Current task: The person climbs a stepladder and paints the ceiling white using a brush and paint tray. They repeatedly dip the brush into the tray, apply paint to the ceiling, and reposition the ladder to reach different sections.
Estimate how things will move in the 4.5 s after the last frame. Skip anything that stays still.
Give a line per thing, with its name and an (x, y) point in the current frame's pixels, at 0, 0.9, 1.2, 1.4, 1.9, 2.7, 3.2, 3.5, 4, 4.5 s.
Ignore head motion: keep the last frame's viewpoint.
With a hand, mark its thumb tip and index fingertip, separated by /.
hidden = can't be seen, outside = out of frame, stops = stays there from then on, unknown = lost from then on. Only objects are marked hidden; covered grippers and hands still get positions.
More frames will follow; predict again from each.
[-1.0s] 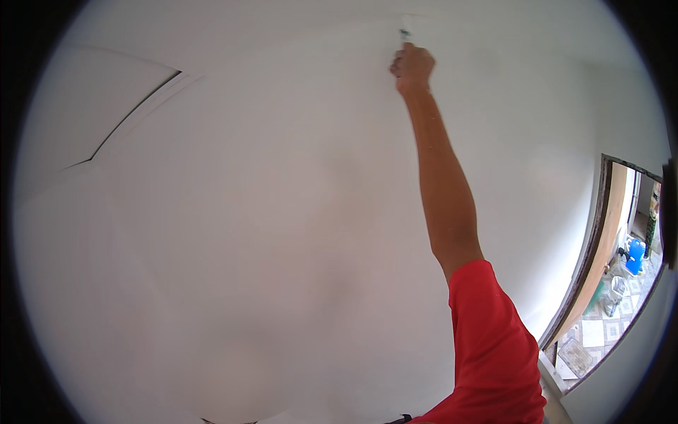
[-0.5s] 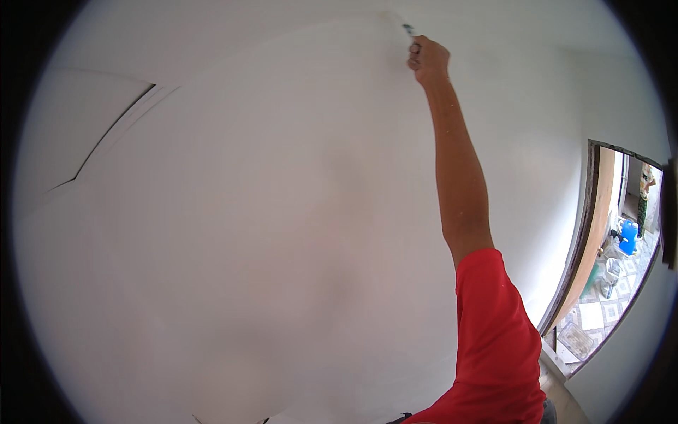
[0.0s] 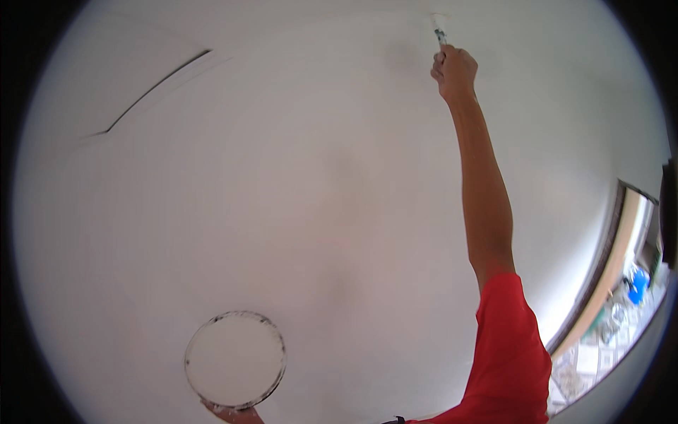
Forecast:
small paint brush: (440, 34) (215, 310) (214, 317) (225, 311) (224, 306) (247, 318) (237, 313) (221, 288) (185, 133) (196, 101)
round white paint container: (235, 360) (224, 346) (219, 352) (217, 345) (219, 349) (221, 351) (219, 349) (214, 342) (221, 366) (218, 351)
left hand: (204, 399)/(205, 381) (195, 372)/(199, 360) (191, 378)/(195, 367) (188, 373)/(192, 361) (191, 377)/(194, 365) (191, 379)/(194, 366) (189, 378)/(192, 363) (185, 377)/(188, 360) (189, 402)/(192, 382) (186, 387)/(190, 369)
right hand: (438, 46)/(443, 53) (223, 296)/(215, 299) (220, 307)/(220, 305) (228, 299)/(230, 297) (232, 296)/(229, 295) (252, 307)/(267, 314) (250, 311)/(258, 317) (239, 293)/(245, 299) (203, 152)/(207, 161) (200, 112)/(196, 119)

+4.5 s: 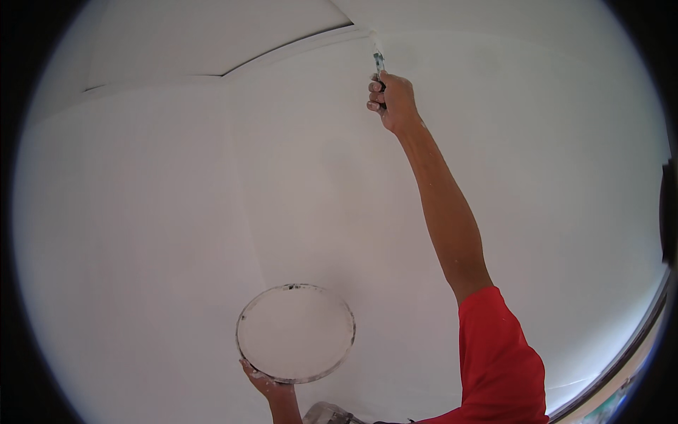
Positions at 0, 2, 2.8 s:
small paint brush: (378, 59) (364, 58) (386, 72)
right hand: (379, 73)/(374, 79) (362, 69)/(364, 75) (385, 88)/(387, 92)

